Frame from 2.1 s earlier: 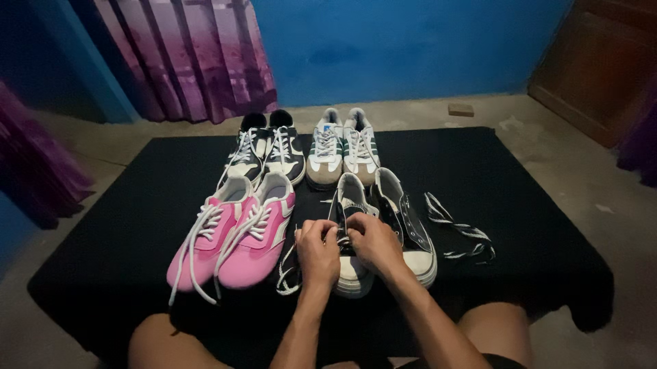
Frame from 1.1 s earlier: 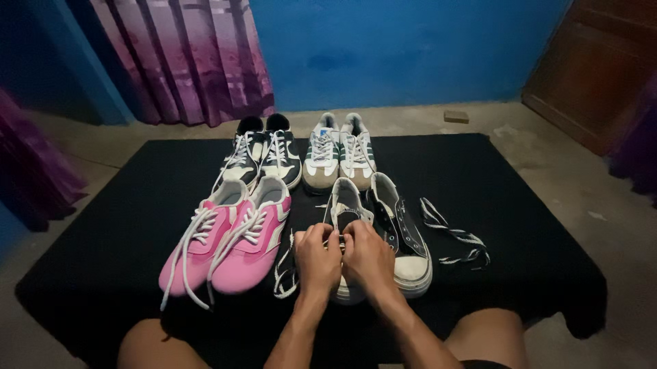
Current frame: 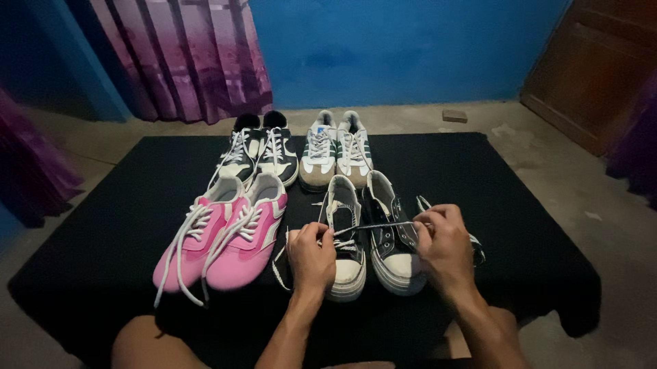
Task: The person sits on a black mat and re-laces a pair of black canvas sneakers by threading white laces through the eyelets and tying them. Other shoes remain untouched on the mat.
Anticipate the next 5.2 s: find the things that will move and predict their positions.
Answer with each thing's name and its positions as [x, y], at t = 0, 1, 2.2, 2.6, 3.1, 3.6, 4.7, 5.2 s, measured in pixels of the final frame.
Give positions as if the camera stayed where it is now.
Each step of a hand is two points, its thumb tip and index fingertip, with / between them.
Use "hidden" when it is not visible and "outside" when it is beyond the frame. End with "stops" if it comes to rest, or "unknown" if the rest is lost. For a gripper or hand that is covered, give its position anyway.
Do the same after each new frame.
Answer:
black-and-white shoelace: [359, 228] [375, 225] [403, 222] [405, 222] [393, 228] [316, 232] [311, 242] [309, 242]
left hand: [330, 230]/[328, 233] [330, 229]/[327, 231] [331, 229]/[328, 233] [331, 228]/[327, 232] [317, 238]/[318, 232] [310, 229]/[316, 223] [307, 253]/[286, 216] [302, 266]/[291, 242]
right hand: [420, 224]/[418, 224] [471, 219]/[470, 216] [537, 216]/[538, 215] [550, 216]/[554, 213] [497, 188]/[492, 183] [316, 235]/[317, 226] [310, 283]/[309, 262] [312, 285]/[311, 270]

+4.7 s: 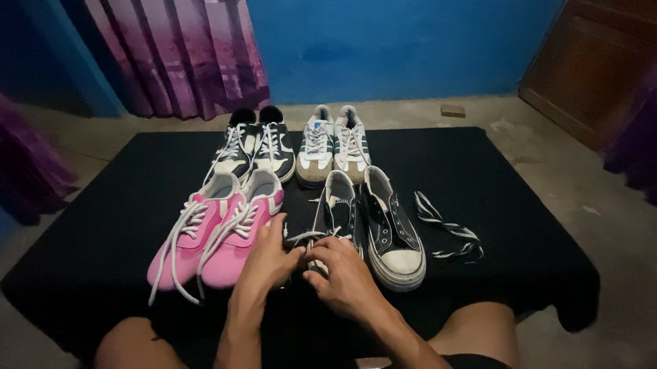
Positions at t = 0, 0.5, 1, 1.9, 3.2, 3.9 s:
black-and-white shoelace: [306, 237] [304, 237] [301, 236] [296, 231] [281, 225] [286, 220]
left hand: [302, 248]/[281, 211] [297, 260]/[286, 237] [289, 270]/[291, 262] [252, 215]/[251, 207] [252, 218]/[248, 207] [243, 219]/[234, 205]
right hand: [305, 277]/[304, 257] [307, 279]/[306, 265] [307, 276]/[308, 262] [267, 297]/[267, 258] [296, 263]/[289, 232] [287, 288]/[289, 285]

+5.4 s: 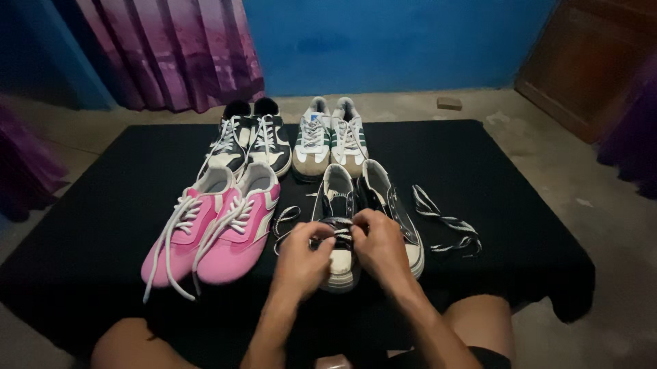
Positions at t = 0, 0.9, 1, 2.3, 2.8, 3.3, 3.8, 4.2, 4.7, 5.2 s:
black-and-white shoelace: [335, 225] [348, 220] [347, 220] [327, 228] [337, 224] [339, 235] [333, 240] [329, 230] [323, 225] [314, 219]
left hand: [331, 240]/[327, 231] [343, 223]/[347, 213] [344, 221]/[349, 213] [311, 234]/[311, 232] [330, 227]/[326, 208] [339, 236]/[325, 251] [346, 229]/[340, 229] [322, 207]/[319, 215] [293, 211]/[284, 221] [269, 204]/[265, 213]
right hand: [355, 226]/[355, 220] [361, 216]/[358, 208] [360, 218]/[357, 211] [351, 204]/[351, 213] stops

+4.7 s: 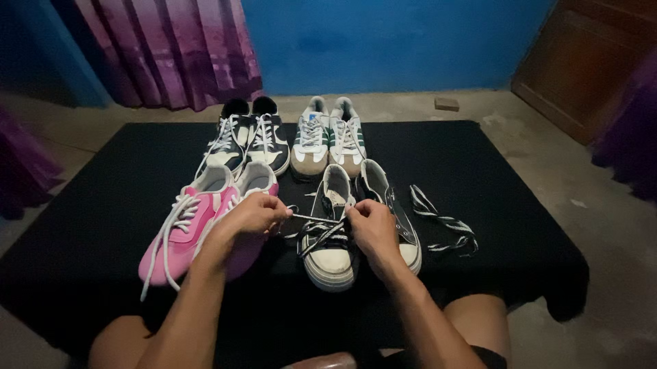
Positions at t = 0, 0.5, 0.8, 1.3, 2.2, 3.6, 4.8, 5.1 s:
black-and-white shoelace: [320, 225] [310, 219] [303, 220] [288, 220] [271, 217] [318, 227] stops
left hand: [290, 212]/[281, 222] [266, 205]/[261, 214] [241, 206]/[240, 216] [203, 211]/[201, 222] [150, 202]/[150, 212] [312, 220]/[316, 215] [344, 198]/[343, 194] [334, 183]/[332, 181]
right hand: [349, 207]/[348, 218] [347, 208]/[348, 217] [347, 209]/[346, 218] [347, 208]/[347, 217] [347, 207]/[348, 215] [362, 221]/[353, 224] [354, 217]/[350, 206] [352, 215]/[345, 196]

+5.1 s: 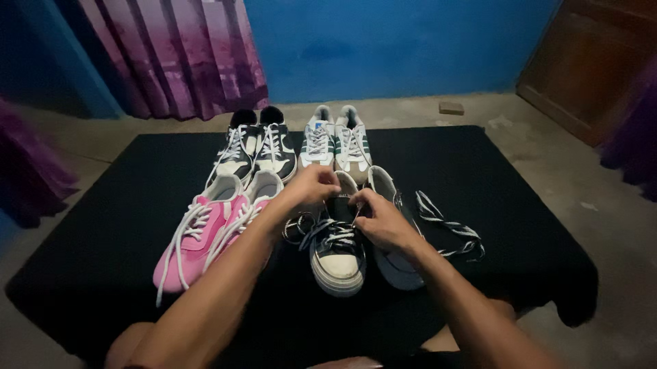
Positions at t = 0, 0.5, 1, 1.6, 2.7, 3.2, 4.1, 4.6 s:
black-and-white shoelace: [322, 232] [327, 232] [323, 227] [290, 235] [277, 267] [292, 265] [311, 248] [325, 235]
left hand: [339, 189]/[337, 187] [321, 232]/[320, 219] [317, 225]/[316, 232] [240, 211]/[248, 226] [218, 230]/[218, 217] [279, 226]/[277, 218] [302, 233]/[304, 228] [318, 221]/[317, 220]
right hand: [357, 220]/[350, 202] [361, 219]/[352, 194] [335, 236]/[335, 222] [342, 245]/[340, 241] [328, 221]/[337, 209] [328, 225]/[336, 223] [338, 223]/[338, 221] [336, 221]/[339, 215]

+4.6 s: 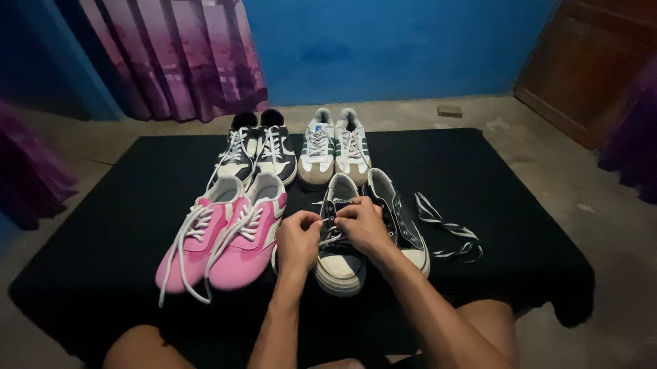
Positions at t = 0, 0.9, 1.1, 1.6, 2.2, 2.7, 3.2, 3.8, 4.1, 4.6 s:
black-and-white shoelace: [324, 236] [329, 232] [330, 231] [338, 223] [352, 209] [364, 205] [374, 201] [376, 209] [372, 193] [366, 210]
left hand: [318, 222]/[317, 221] [330, 212]/[320, 214] [329, 212]/[323, 216] [324, 216]/[321, 222] [322, 216]/[322, 221] [321, 218]/[320, 221] [321, 216]/[322, 221] [321, 235]/[324, 230] [317, 238]/[322, 236] [324, 215]/[318, 221]
right hand: [336, 222]/[339, 217] [335, 218]/[335, 214] [342, 214]/[344, 213] [371, 196]/[372, 194] [424, 179]/[424, 180] [456, 174]/[457, 174] [483, 171]/[484, 171] [446, 170]/[442, 169] [468, 140]/[459, 142] [404, 190]/[400, 182]

